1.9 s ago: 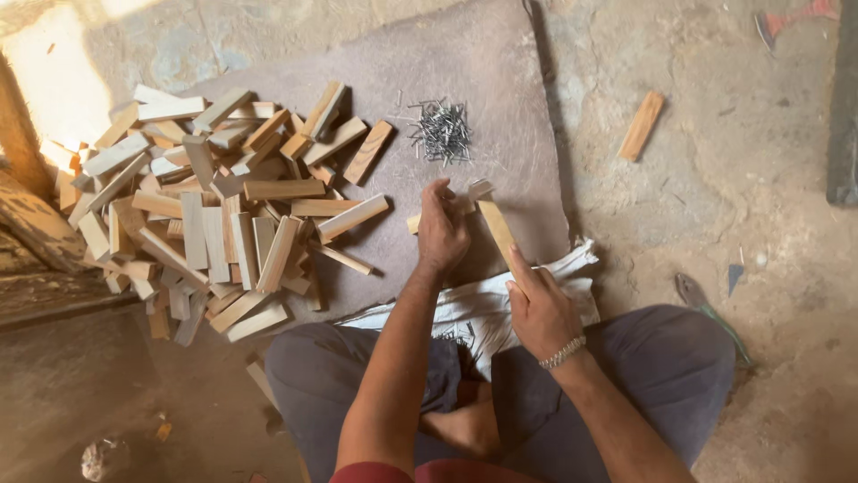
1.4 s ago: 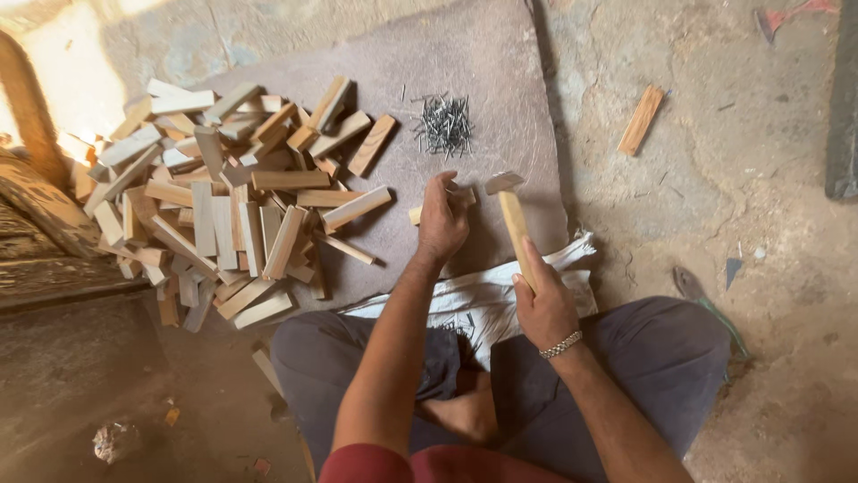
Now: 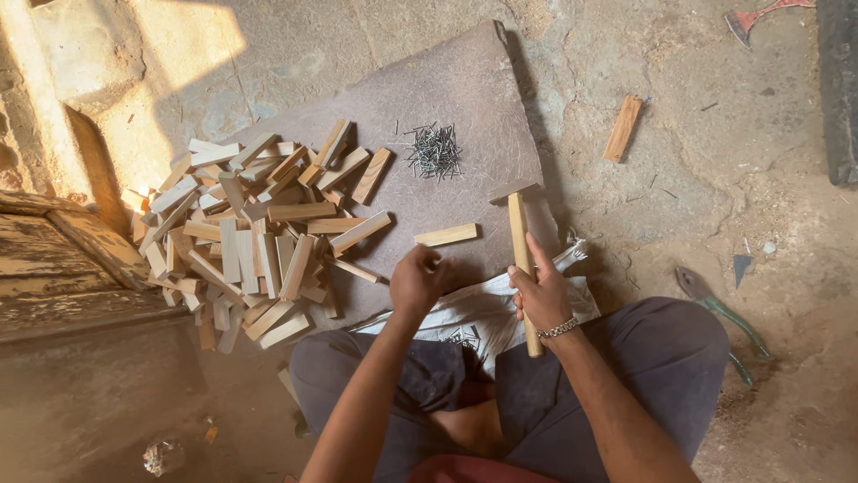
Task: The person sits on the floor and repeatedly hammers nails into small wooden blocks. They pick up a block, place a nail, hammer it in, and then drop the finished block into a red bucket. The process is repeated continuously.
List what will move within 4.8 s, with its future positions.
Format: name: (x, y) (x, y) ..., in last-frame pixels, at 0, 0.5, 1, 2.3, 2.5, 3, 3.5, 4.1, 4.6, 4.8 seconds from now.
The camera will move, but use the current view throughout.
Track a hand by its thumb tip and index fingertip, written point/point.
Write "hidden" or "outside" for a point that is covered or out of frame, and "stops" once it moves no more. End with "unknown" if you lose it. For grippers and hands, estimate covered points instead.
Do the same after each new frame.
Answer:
wooden-handled hammer: (520, 248) (519, 239) (519, 237) (506, 251) (508, 247) (509, 248) (506, 246) (478, 222) (487, 215) (480, 227)
pale yellow wooden block: (446, 235) (446, 235) (446, 235) (444, 210) stops
left hand: (447, 259)/(432, 261) (452, 211)/(441, 200) (445, 174)/(451, 175) (435, 181)/(433, 181) (448, 193)/(446, 190) (452, 192)/(451, 189) (456, 194)/(452, 191) (460, 198)/(432, 170) (443, 205)/(429, 183) (442, 203)/(431, 184)
right hand: (509, 272)/(529, 235) (511, 267)/(530, 231) (509, 267)/(529, 231) (504, 287)/(516, 244) (505, 282)/(518, 240) (504, 281)/(518, 240) (501, 279)/(513, 236) (488, 261)/(492, 218) (490, 256)/(491, 221) (491, 266)/(491, 228)

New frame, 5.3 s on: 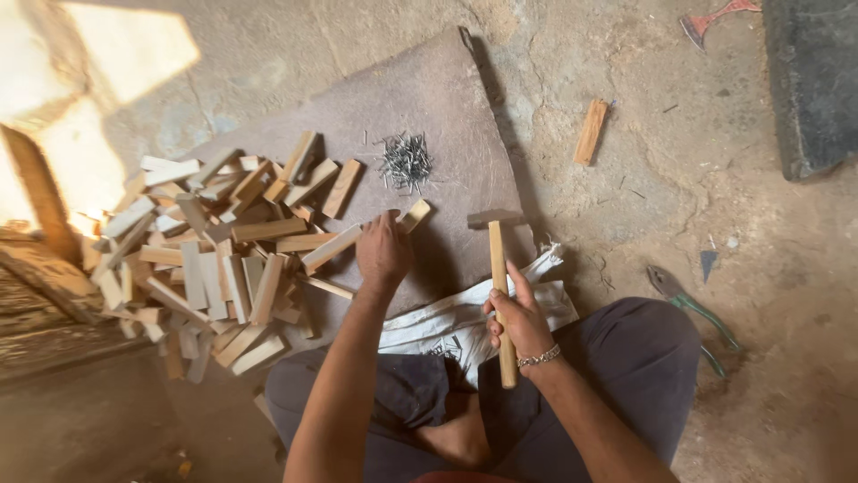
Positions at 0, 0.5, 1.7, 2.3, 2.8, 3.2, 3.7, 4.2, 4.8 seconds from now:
wooden-handled hammer: (499, 272) (506, 273) (499, 265) (501, 262) (500, 257) (466, 262) (497, 274) (494, 269) (494, 264)
pale yellow wooden block: (412, 217) (569, 132) stops
white and orange wooden block: (332, 248) (332, 248) (420, 236) (417, 233) (417, 233) (417, 233) (414, 234) (403, 241) (401, 240)
left hand: (406, 228)/(398, 212) (481, 194)/(465, 170) (405, 252)/(409, 239) (407, 196)/(402, 197) (405, 193)/(403, 191) (405, 251)/(410, 245) (419, 225)/(422, 217) stops
right hand: (494, 297)/(506, 264) (500, 294)/(511, 262) (494, 284)/(504, 252) (493, 282)/(507, 250) (494, 286)/(510, 249) (471, 297)/(477, 256) (500, 298)/(494, 277) (504, 305)/(494, 295) (496, 309)/(501, 284)

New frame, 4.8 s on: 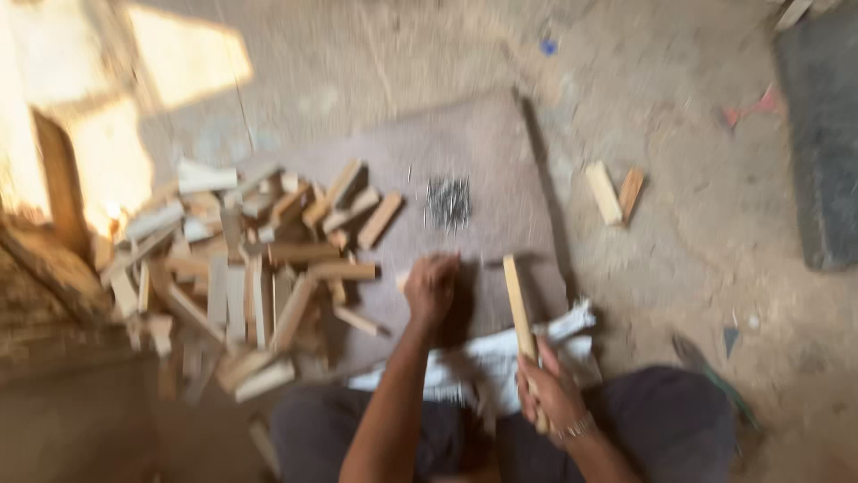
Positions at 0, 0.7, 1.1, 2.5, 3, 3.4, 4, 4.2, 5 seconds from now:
wooden-handled hammer: (520, 311) (502, 297) (516, 296) (556, 345) stops
red plastic bucket: hidden hidden hidden outside outside outside outside outside (732, 185)
orange-brown wooden block: (630, 192) (630, 192) (630, 192) (630, 192) (630, 192) (630, 192) (612, 174) (628, 208) (698, 183)
pale yellow wooden block: (603, 192) (603, 192) (603, 192) (603, 192) (603, 192) (603, 192) (606, 173) (641, 168) (676, 174)
white and orange wooden block: (426, 275) (430, 270) (432, 269) (411, 289) stops
left hand: (455, 262)/(456, 255) (461, 263)/(436, 230) (456, 265)/(430, 227) (439, 286)/(428, 261) (493, 301)/(489, 277) (594, 224)/(569, 207) (607, 202)/(584, 180) (628, 203)/(609, 181) (397, 321)/(391, 315)
right hand: (521, 358)/(524, 332) (506, 353)/(528, 315) (514, 354)/(536, 316) outside outside (828, 431)/(807, 394) (813, 426)/(793, 387) (802, 413)/(781, 382) (564, 345)/(579, 314)

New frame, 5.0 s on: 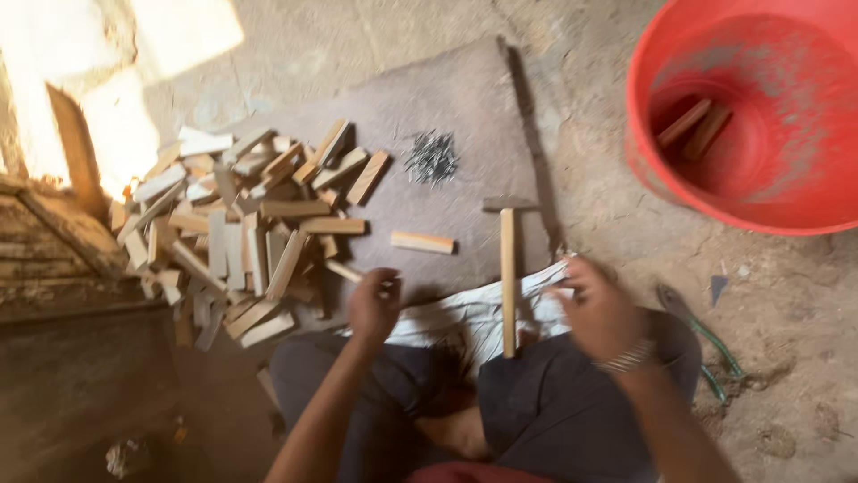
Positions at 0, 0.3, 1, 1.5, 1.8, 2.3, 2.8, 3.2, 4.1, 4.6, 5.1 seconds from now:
wooden-handled hammer: (508, 262) (510, 268) (517, 264) (518, 266) (484, 275) (523, 273) (520, 270) (479, 241) (486, 253) (517, 271) (514, 282)
white and orange wooden block: (422, 243) (439, 253) (443, 223) (443, 223) (443, 223) (430, 225) (428, 225) (426, 226) (434, 227) (431, 220) (732, 144)
left hand: (402, 278)/(397, 272) (434, 263)/(436, 250) (461, 185)/(463, 187) (458, 189)/(457, 185) (421, 233)/(421, 230) (449, 216)/(453, 212) (451, 214)/(451, 213) (455, 219)/(439, 194) (443, 217)/(430, 191) (428, 234)/(425, 229) (582, 180)/(566, 151)
right hand: (559, 296)/(576, 267) (494, 316)/(522, 293) (503, 300)/(502, 299) (498, 304)/(505, 308) (477, 311)/(484, 317) (517, 308)/(509, 303) (520, 302)/(517, 283) (489, 300)/(500, 260) (500, 310)/(504, 263) (509, 299)/(519, 272) (508, 302)/(516, 276)

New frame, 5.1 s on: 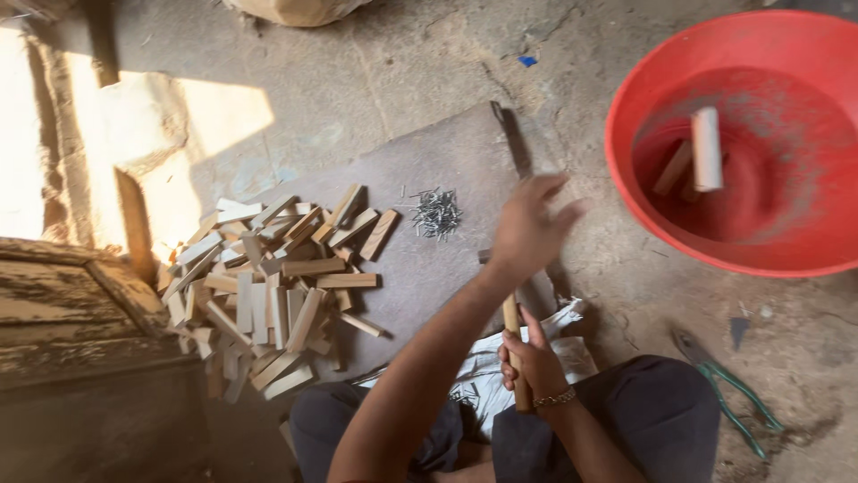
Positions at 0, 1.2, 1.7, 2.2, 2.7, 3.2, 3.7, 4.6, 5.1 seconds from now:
wooden-handled hammer: (511, 315) (518, 292) (516, 287) (511, 288) (486, 305) (503, 308) (501, 305) (461, 273) (486, 290)
brown wood-grained block: (378, 233) (432, 266) (425, 270) (425, 270) (425, 270) (426, 274) (415, 279) (420, 275) (421, 268)
left hand: (563, 214)/(546, 187) (419, 281)/(418, 269) (416, 222)/(407, 228) (409, 228)/(407, 234) (424, 287)/(427, 280) (431, 264)/(432, 257) (432, 261)/(433, 254) (438, 267)/(402, 236) (425, 267)/(408, 236)
right hand: (506, 336)/(514, 308) (510, 324)/(522, 294) (507, 317)/(520, 288) (497, 327)/(519, 291) (482, 343)/(497, 301) (514, 342)/(503, 328) (513, 339)/(501, 329) (470, 333)/(488, 295) (490, 348)/(508, 318)

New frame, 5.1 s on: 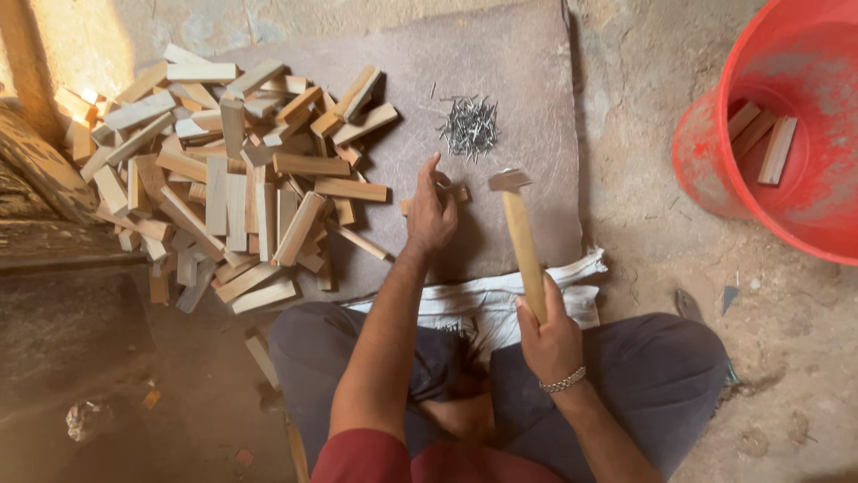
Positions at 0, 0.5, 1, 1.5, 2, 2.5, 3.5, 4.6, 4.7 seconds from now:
wooden-handled hammer: (523, 241) (540, 250) (544, 255) (546, 247) (536, 248) (513, 259) (522, 255) (488, 256) (488, 253)
brown wood-grained block: (436, 200) (461, 161) (444, 215) (444, 216) (444, 216) (438, 210) (438, 214) (424, 220) (423, 219)
left hand: (445, 201)/(436, 161) (451, 185)/(432, 178) (419, 212)/(418, 236) (446, 159)/(431, 167) (443, 154)/(439, 165) (443, 208)/(441, 201) (451, 204)/(449, 201) (455, 212)/(427, 178) (454, 212)/(425, 177)
right hand: (519, 304)/(540, 275) (525, 302)/(532, 286) (527, 299)/(531, 286) (528, 296)/(534, 282) (523, 299)/(538, 277) (508, 307)/(528, 281) (514, 304)/(528, 281) (492, 307)/(516, 270) (494, 304)/(518, 269)

